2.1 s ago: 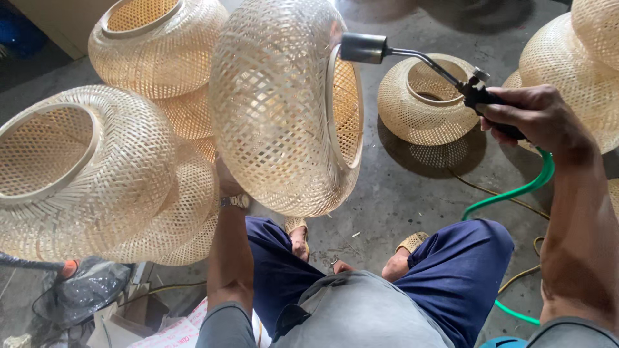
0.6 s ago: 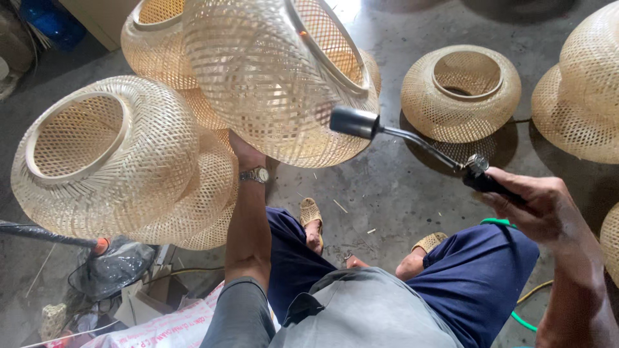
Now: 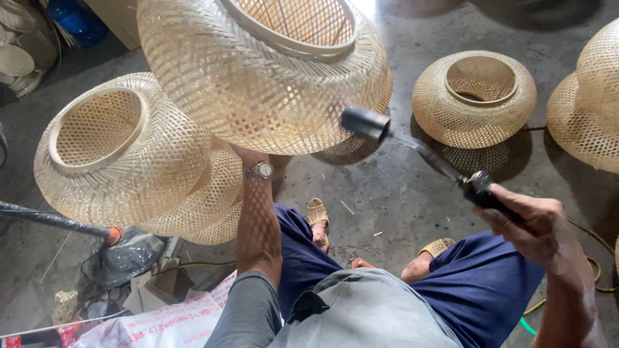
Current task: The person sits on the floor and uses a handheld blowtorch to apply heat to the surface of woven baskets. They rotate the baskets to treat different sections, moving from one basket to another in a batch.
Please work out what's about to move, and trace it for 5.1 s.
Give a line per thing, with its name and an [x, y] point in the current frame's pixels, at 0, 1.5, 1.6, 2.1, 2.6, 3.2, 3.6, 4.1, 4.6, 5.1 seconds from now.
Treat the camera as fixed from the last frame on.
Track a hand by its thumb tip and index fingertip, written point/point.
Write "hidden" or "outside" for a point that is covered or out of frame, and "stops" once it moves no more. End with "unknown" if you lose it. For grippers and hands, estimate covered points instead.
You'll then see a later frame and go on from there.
gas blowtorch with green hose: [455, 175] [526, 90] [535, 81] [565, 44] [498, 113] [502, 152] [484, 145] [502, 62] [497, 58] [514, 73]
round woven bamboo basket: [266, 60] [289, 87] [301, 94] [336, 109] [323, 84] [297, 77] [290, 76] [306, 87] [312, 93] [316, 111]
left hand: [221, 133]/[236, 110] [234, 120]/[248, 111] [241, 116]/[255, 108] [283, 125]/[284, 119] [269, 92]/[282, 89] [242, 98]/[258, 90] [222, 115]/[247, 96] [230, 120]/[256, 104] [236, 123]/[262, 108] [242, 119]/[268, 104]
right hand: [491, 215]/[489, 185] [562, 114]/[549, 124] [568, 102]/[556, 117] [615, 72]/[598, 64] [552, 148]/[537, 127] [537, 177]/[527, 167] [526, 169]/[516, 155] [540, 92]/[529, 80] [539, 98]/[526, 81] [543, 99]/[533, 91]

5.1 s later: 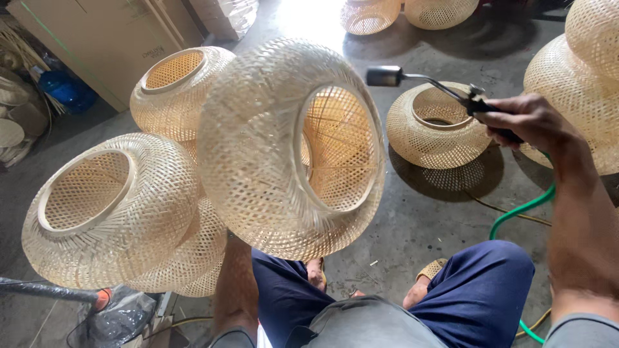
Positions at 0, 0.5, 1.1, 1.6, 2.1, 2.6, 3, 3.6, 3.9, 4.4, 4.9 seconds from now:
gas blowtorch with green hose: [457, 97] [469, 156] [446, 155] [467, 95] [488, 178] [497, 153] [486, 159] [500, 150] [482, 127] [487, 137] [494, 149]
round woven bamboo basket: [291, 148] [263, 117] [282, 117] [310, 155] [288, 104] [317, 159] [333, 182] [335, 186] [323, 138] [299, 90] [298, 95]
left hand: [222, 164]/[245, 148] [222, 161]/[242, 143] [239, 147]/[248, 141] [246, 168]/[263, 161] [240, 153]/[256, 141] [281, 170]/[287, 169] [308, 179]/[317, 193] [340, 173]/[328, 176] [327, 130]/[313, 133] [316, 100]/[303, 89] [314, 105]/[303, 92]
right hand: [485, 116]/[477, 110] [504, 180]/[491, 174] [488, 177]/[473, 165] [493, 114]/[483, 110] [522, 204]/[511, 192] [523, 192]/[526, 207] [507, 194]/[511, 207] [510, 182]/[512, 191] [487, 157]/[490, 164] [488, 163]/[490, 169] [498, 178]/[503, 181]

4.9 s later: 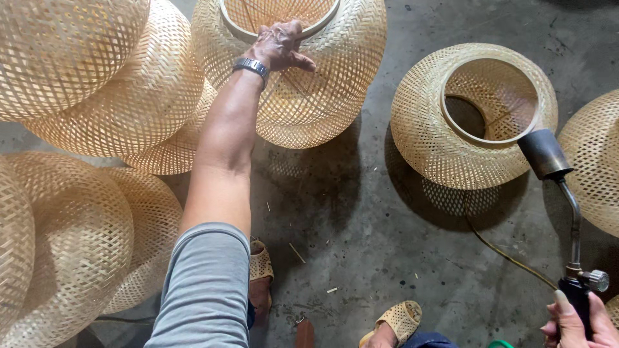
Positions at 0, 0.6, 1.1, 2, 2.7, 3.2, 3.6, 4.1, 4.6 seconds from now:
gas blowtorch with green hose: [575, 246] [595, 235] [584, 231] [593, 254] [602, 269] outside outside [592, 252] [495, 267]
round woven bamboo basket: [474, 116] [474, 116] [474, 116] [474, 116] [474, 116] [475, 110] [433, 162] [358, 219] [359, 220]
left hand: [314, 70]/[299, 37] [318, 74]/[301, 36] [320, 72]/[304, 31] [334, 61]/[318, 24] [467, 168]/[483, 133] [468, 140]/[469, 128] [419, 201]/[414, 196] [345, 263]/[344, 257] [274, 285]/[268, 262]
right hand: [562, 298]/[565, 301] [569, 283]/[575, 287] [560, 280]/[563, 284] [568, 300]/[572, 298] [564, 314]/[569, 315] [588, 323]/[589, 327] [586, 311]/[586, 313] [567, 289]/[565, 290] [506, 311]/[520, 306]

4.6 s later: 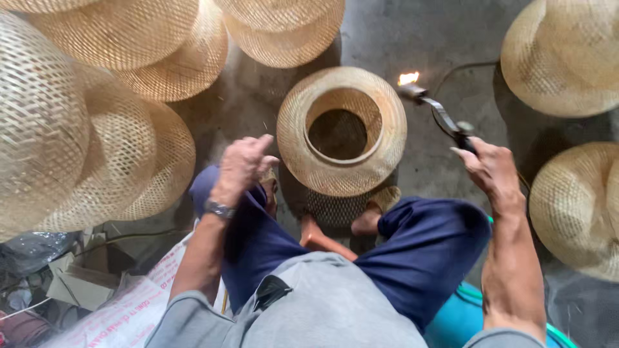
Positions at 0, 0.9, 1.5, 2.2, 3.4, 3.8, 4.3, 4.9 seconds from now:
gas blowtorch with green hose: [448, 120] [423, 98] [416, 78] [408, 70] [333, 79] [320, 119] [351, 157] [436, 143]
left hand: [274, 163]/[268, 143] [239, 158]/[231, 145] [287, 109]/[281, 99] [285, 105]/[277, 94] [276, 105]/[267, 91] [270, 101]/[262, 88] [274, 102]/[265, 90] [280, 114]/[273, 102]
right hand: [457, 150]/[468, 147] [425, 118]/[438, 118] [422, 95]/[436, 102] [415, 87]/[430, 89] [347, 92]/[357, 97] [335, 136]/[350, 130] [377, 175]/[382, 169] [448, 170]/[461, 167]

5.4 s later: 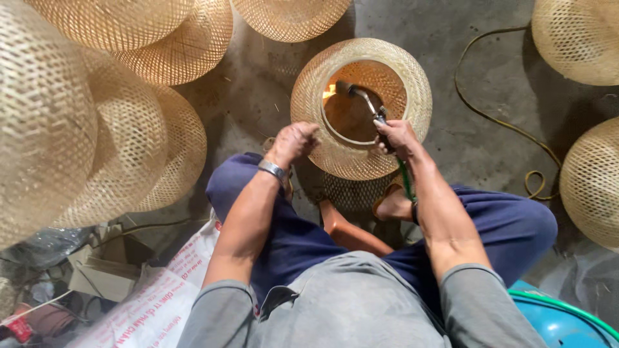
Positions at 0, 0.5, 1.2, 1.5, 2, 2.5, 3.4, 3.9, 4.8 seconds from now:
gas blowtorch with green hose: [372, 108] [358, 108] [358, 111] [354, 114] [362, 102] [356, 100] [358, 90] [367, 73] [417, 37]
round woven bamboo basket: [362, 109] [362, 113] [363, 110] [366, 114] [361, 120] [337, 132] [299, 90] [291, 58] [329, 54]
left hand: [315, 141]/[315, 129] [344, 166]/[350, 156] [341, 158]/[347, 149] [346, 161]/[346, 154] [348, 148]/[342, 145] [350, 146]/[350, 143] [343, 153]/[336, 154] [312, 150]/[308, 138] [332, 117]/[324, 131]
right hand: [376, 120]/[378, 132] [357, 120]/[362, 132] [363, 123]/[373, 134] [363, 121]/[365, 132] [369, 116]/[372, 129] [370, 120]/[374, 119] [381, 106]/[381, 109] [383, 97]/[389, 94] [438, 79]/[438, 69]

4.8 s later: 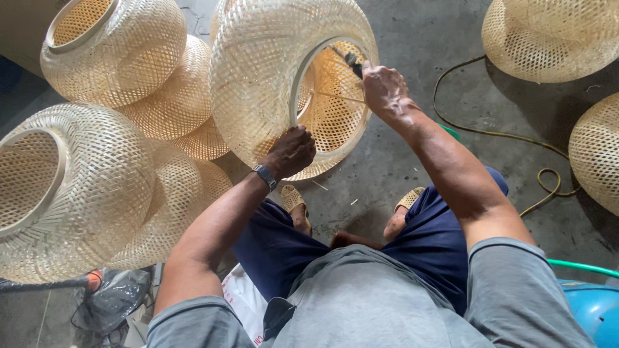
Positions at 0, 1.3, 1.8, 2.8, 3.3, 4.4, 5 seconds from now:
gas blowtorch with green hose: [346, 58] [330, 106] [341, 111] [326, 111] [323, 117] [357, 111] [370, 126]
round woven bamboo basket: [293, 85] [271, 95] [287, 91] [298, 92] [304, 95] [333, 107] [335, 142]
left hand: [305, 125]/[300, 135] [285, 121]/[279, 131] [291, 146]/[287, 147] [266, 143]/[266, 146] [263, 144]/[259, 145] [306, 158]/[307, 155] [308, 162]/[309, 163]
right hand: [370, 80]/[370, 75] [353, 117]/[359, 113] [355, 118]/[359, 119] [344, 134]/[354, 133] [342, 137]/[350, 140] [369, 131]/[376, 141] [377, 139]/[379, 148]

